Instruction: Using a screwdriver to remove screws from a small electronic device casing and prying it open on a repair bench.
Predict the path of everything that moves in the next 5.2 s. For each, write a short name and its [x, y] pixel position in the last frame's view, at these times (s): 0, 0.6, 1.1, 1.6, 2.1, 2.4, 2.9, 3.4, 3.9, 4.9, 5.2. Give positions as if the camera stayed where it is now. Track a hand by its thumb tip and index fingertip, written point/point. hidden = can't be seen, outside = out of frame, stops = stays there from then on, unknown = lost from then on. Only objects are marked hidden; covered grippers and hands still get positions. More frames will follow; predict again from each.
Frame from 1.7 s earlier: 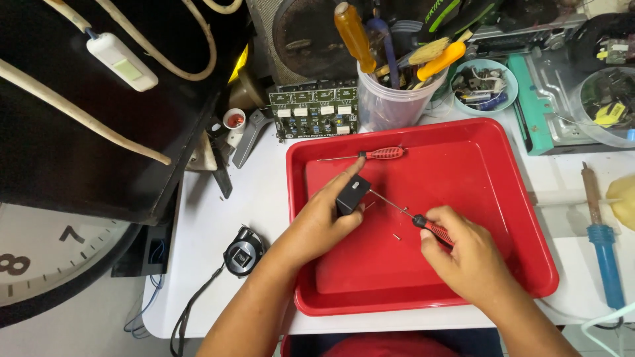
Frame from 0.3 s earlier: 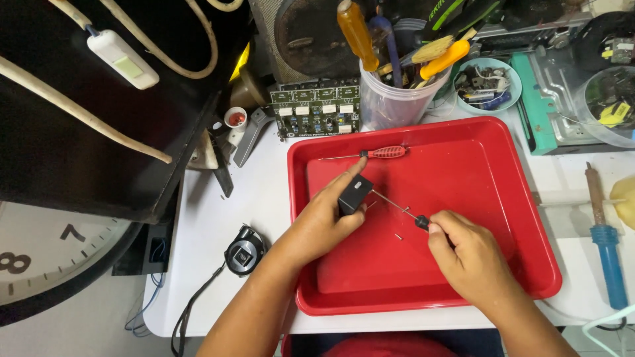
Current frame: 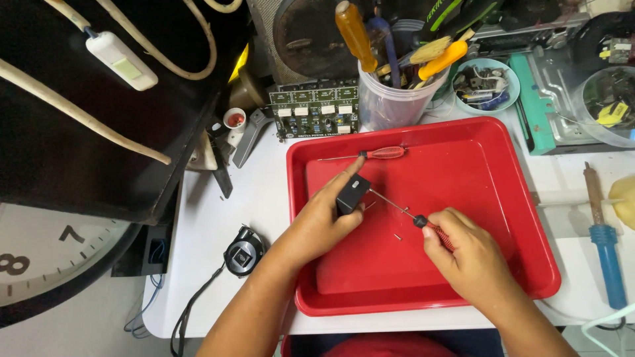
right hand: [428, 233]/[431, 232] [424, 237]/[425, 228] [428, 235]/[427, 226] [429, 235]/[426, 221] [427, 234]/[431, 220] [429, 233]/[428, 226] [420, 238]/[429, 221] stops

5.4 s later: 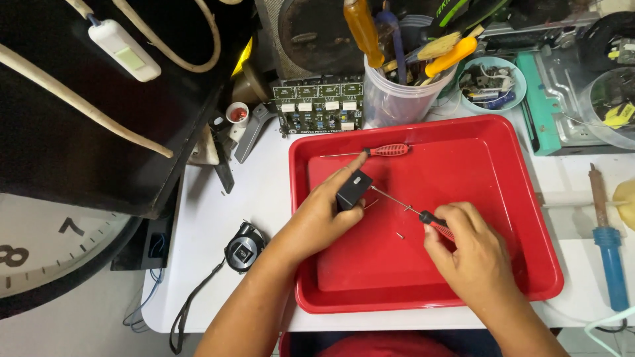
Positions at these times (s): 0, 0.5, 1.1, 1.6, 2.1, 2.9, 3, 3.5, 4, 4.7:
small black device casing: [354, 188] [356, 189] [357, 190] [358, 192] [361, 195] [348, 183] [349, 182] [346, 184] [341, 180] [346, 182]
red and black screwdriver: [426, 216] [427, 218] [429, 219] [444, 226] [420, 196] [441, 207] [435, 217] [441, 216] [419, 239] [412, 238]
small silver screw: hidden [375, 188] [377, 189] [377, 191] [382, 194] [420, 202] [418, 205] [409, 221] stops
left hand: [357, 209]/[365, 153] [358, 211]/[368, 154] [359, 210]/[369, 154] [361, 211]/[369, 155] [369, 217]/[377, 163] [365, 197]/[358, 162] [364, 194]/[361, 173] [337, 164]/[359, 160] [316, 150]/[359, 151] [333, 164]/[361, 155]
right hand: [432, 232]/[438, 215] [434, 231]/[440, 216] [432, 230]/[443, 217] [438, 231]/[445, 216] [398, 193]/[387, 207] [428, 212]/[427, 203] [423, 223]/[424, 221] [438, 236]/[436, 221] [422, 259]/[425, 242] [417, 256]/[415, 240]

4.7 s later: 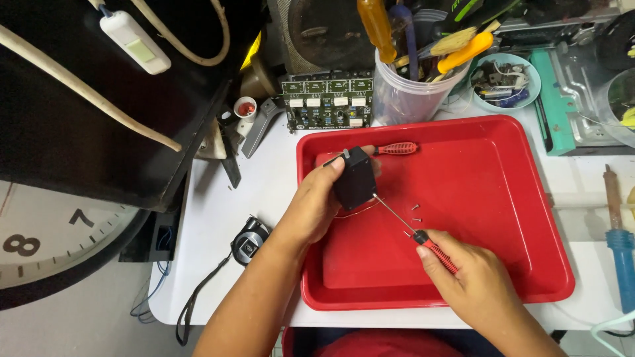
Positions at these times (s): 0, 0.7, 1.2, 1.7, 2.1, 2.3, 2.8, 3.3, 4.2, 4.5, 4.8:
small black device casing: [354, 178] [360, 182] [360, 182] [359, 184] [358, 184] [360, 185] [357, 186] [356, 185] [357, 185] [349, 183] [337, 179]
red and black screwdriver: [420, 236] [411, 234] [413, 231] [411, 231] [412, 228] [411, 228] [413, 226] [411, 224] [409, 226] [398, 225] [386, 224]
left hand: [342, 160]/[370, 151] [362, 183]/[371, 189] [359, 177]/[383, 163] [356, 182]/[377, 184] [355, 177]/[380, 177] [358, 177]/[379, 178] [353, 174]/[378, 174] [350, 170]/[376, 167] [352, 170]/[376, 169] [344, 164]/[366, 182] [333, 157]/[356, 173]
right hand: [424, 254]/[422, 239] [412, 244]/[416, 263] [417, 239]/[409, 254] [413, 237]/[403, 252] [411, 237]/[423, 256] [412, 240]/[429, 253] [414, 235]/[426, 234] [420, 237]/[430, 243] [418, 237]/[422, 239] [406, 235]/[414, 242] [393, 234]/[399, 239]

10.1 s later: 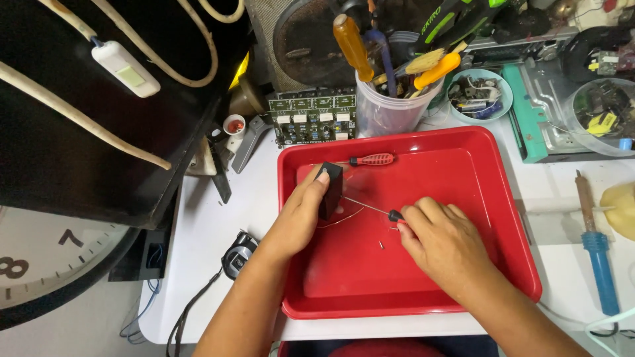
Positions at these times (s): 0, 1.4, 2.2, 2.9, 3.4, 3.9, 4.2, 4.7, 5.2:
right hand: [403, 224]/[408, 223] [406, 231]/[406, 221] [407, 224]/[410, 221] [411, 228]/[413, 221] [409, 223]/[412, 215] [402, 226]/[404, 212] [401, 221]/[406, 209] [394, 223]/[400, 218] [403, 224]/[404, 220]

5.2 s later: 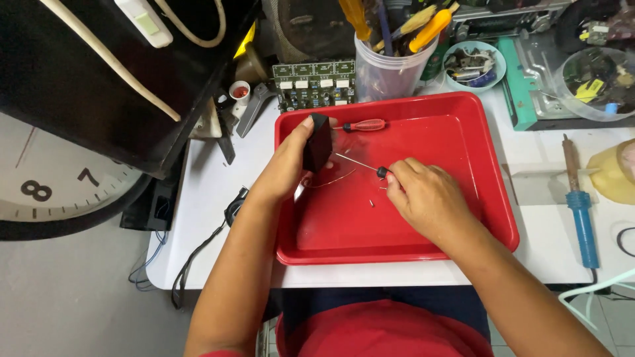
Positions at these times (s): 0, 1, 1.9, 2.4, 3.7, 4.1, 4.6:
small black device casing: [317, 143] [319, 148] [324, 151] [327, 155] [322, 150] [324, 154] [326, 155]
red and black screwdriver: [381, 173] [384, 175] [415, 182] [406, 188] [408, 165] [410, 179] [410, 180]
left hand: [312, 121]/[339, 130] [317, 126]/[339, 130] [309, 127]/[340, 131] [313, 128]/[347, 135] [302, 121]/[340, 136] [299, 117]/[343, 137] [304, 121]/[346, 138]
right hand: [392, 180]/[394, 178] [386, 187]/[387, 169] [422, 193]/[420, 183] [387, 192]/[390, 186] [399, 171]/[401, 169] [403, 183]/[407, 180] [402, 186]/[405, 180]

